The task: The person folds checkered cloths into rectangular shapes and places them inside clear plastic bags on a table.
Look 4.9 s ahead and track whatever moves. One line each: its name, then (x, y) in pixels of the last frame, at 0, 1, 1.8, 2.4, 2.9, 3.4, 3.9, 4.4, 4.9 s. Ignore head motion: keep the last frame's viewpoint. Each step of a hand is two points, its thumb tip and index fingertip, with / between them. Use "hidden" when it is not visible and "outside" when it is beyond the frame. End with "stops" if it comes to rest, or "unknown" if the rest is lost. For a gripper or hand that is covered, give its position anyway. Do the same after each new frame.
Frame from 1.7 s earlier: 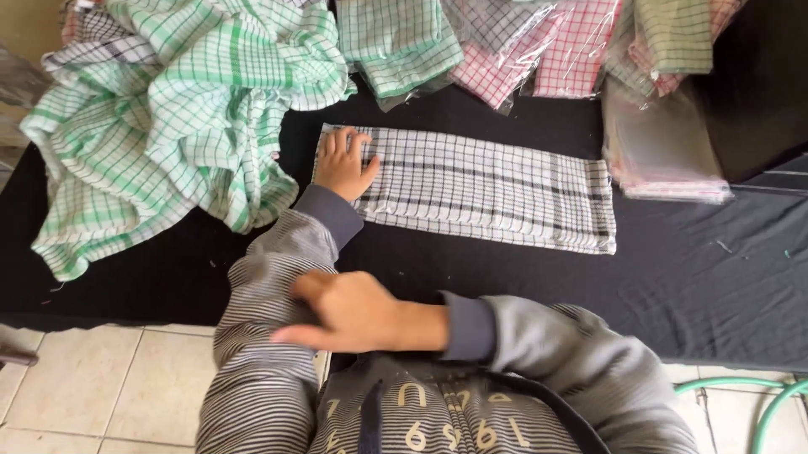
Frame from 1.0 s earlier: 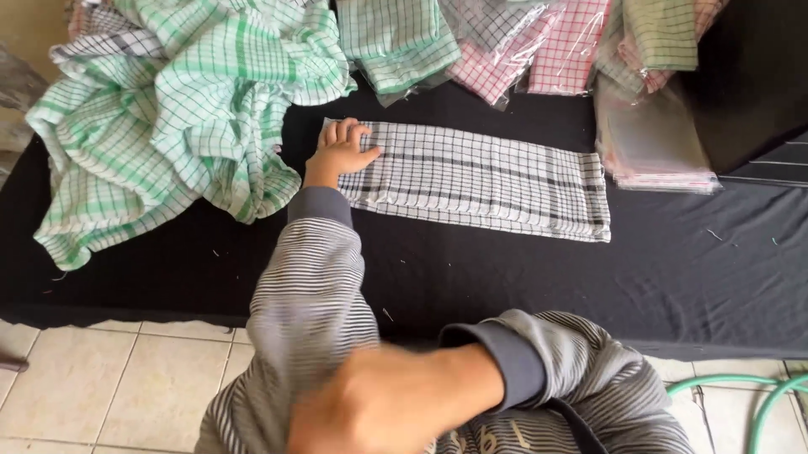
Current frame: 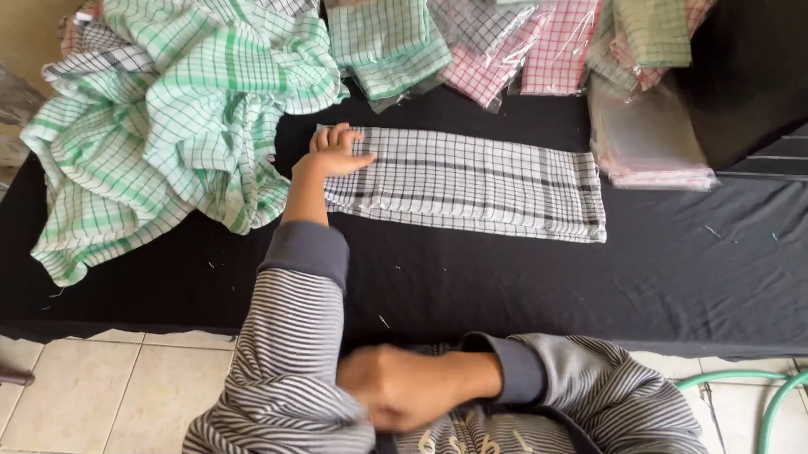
black and white checkered cloth: (465, 183) (465, 183) (465, 183) (465, 183) (465, 183) (465, 183) (457, 175) (499, 176) (506, 177)
left hand: (372, 157)/(360, 140) (498, 223)/(499, 198) (677, 426)/(635, 413) (580, 441)/(548, 414) (476, 199)/(476, 174) (367, 174)/(350, 149) (355, 169)/(331, 157) (472, 172)/(468, 152) (445, 194)/(439, 152)
right hand: (352, 420)/(360, 409) (533, 165)/(545, 147) (538, 159)/(547, 141) (538, 157)/(546, 140) (509, 197)/(516, 167) (550, 187)/(567, 164) (482, 178)/(468, 162) (489, 154)/(489, 130) (485, 181)/(493, 139)

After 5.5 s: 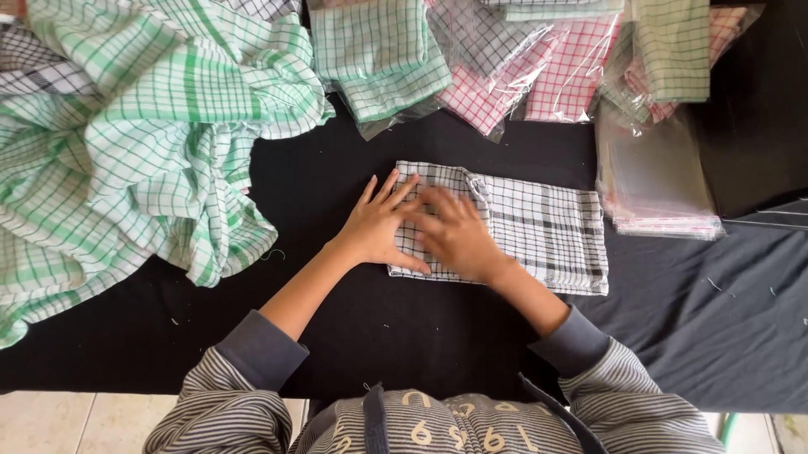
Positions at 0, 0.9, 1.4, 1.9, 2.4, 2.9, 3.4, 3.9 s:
black and white checkered cloth: (500, 231) (509, 233) (537, 234) (536, 232) (540, 236) (536, 237) (493, 237) (482, 234)
left hand: (429, 275)/(428, 196) (432, 240)/(428, 187) (527, 230)/(521, 179) (505, 245)/(511, 203) (501, 260)/(499, 208) (498, 248)/(483, 198) (445, 236)/(437, 190) (471, 230)/(462, 181)
right hand: (417, 238)/(409, 208) (461, 201)/(461, 181) (525, 192)/(491, 184) (543, 182)/(496, 181) (488, 213)/(494, 183) (490, 212)/(509, 183) (469, 205)/(476, 180) (489, 202)/(459, 184)

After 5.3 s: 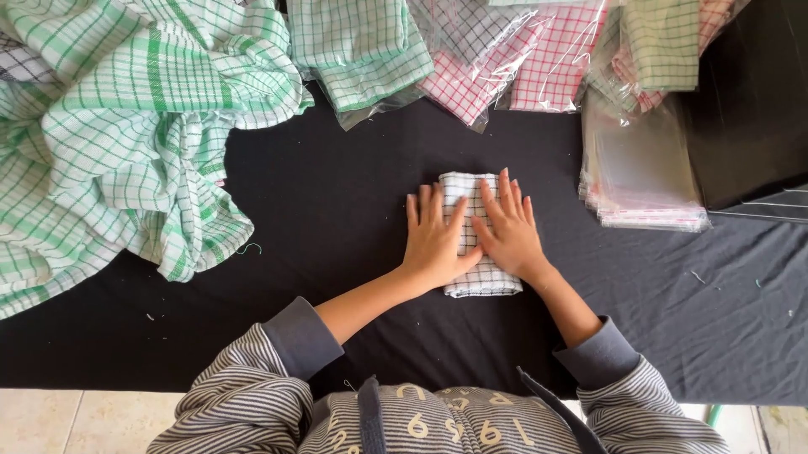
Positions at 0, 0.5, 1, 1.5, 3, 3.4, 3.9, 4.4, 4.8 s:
black and white checkered cloth: (478, 235) (460, 230) (460, 230) (460, 230) (484, 234) (468, 232) (469, 239) (464, 245) (473, 234)
clear plastic bag: (639, 164) (639, 164) (647, 158) (438, 151) (396, 82) (444, 113) (456, 103) (451, 125) (450, 133)
left hand: (479, 249)/(466, 196) (468, 252)/(469, 208) (472, 255)/(473, 221) (448, 190)/(453, 185) (424, 164)/(433, 154) (452, 191)/(453, 147) (458, 215)/(457, 167) (451, 215)/(457, 167) (462, 220)/(469, 181)
right hand: (481, 215)/(485, 180) (628, 193)/(622, 197) (658, 174)/(649, 172) (468, 220)/(468, 216) (497, 208)/(492, 186) (507, 181)/(482, 181) (506, 188)/(498, 201) (490, 191)/(483, 197) (505, 186)/(501, 189)

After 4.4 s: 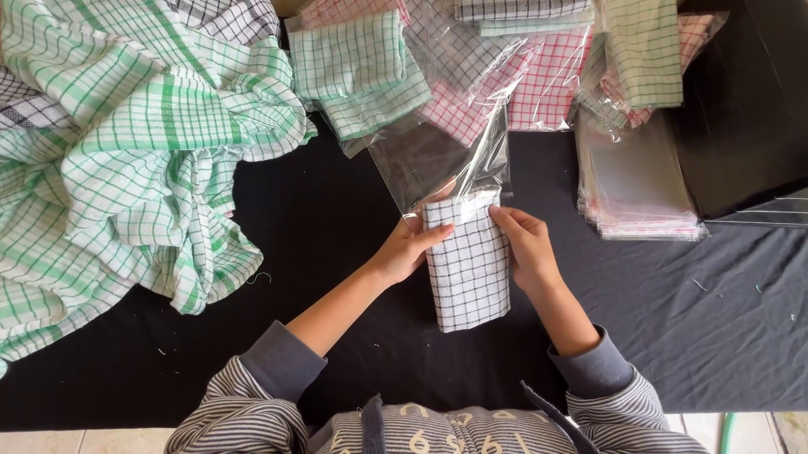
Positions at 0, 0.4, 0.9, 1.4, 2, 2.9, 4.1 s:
black and white checkered cloth: (467, 260) (475, 248) (443, 212) (450, 193) (434, 195) (440, 200) (459, 191)
clear plastic bag: (448, 145) (447, 153) (402, 152) (394, 161) (400, 191) (450, 207) (470, 191)
left hand: (454, 232)/(457, 185) (465, 236)/(469, 198) (417, 188)/(416, 174) (420, 196)/(415, 182) (450, 218)/(429, 210) (424, 206)/(435, 180) (414, 181)/(404, 160)
right hand: (490, 207)/(483, 212) (504, 201)/(500, 204) (511, 211)/(500, 198) (487, 213)/(483, 216) (493, 215)/(482, 214) (456, 235)/(468, 194) (495, 215)/(501, 203)

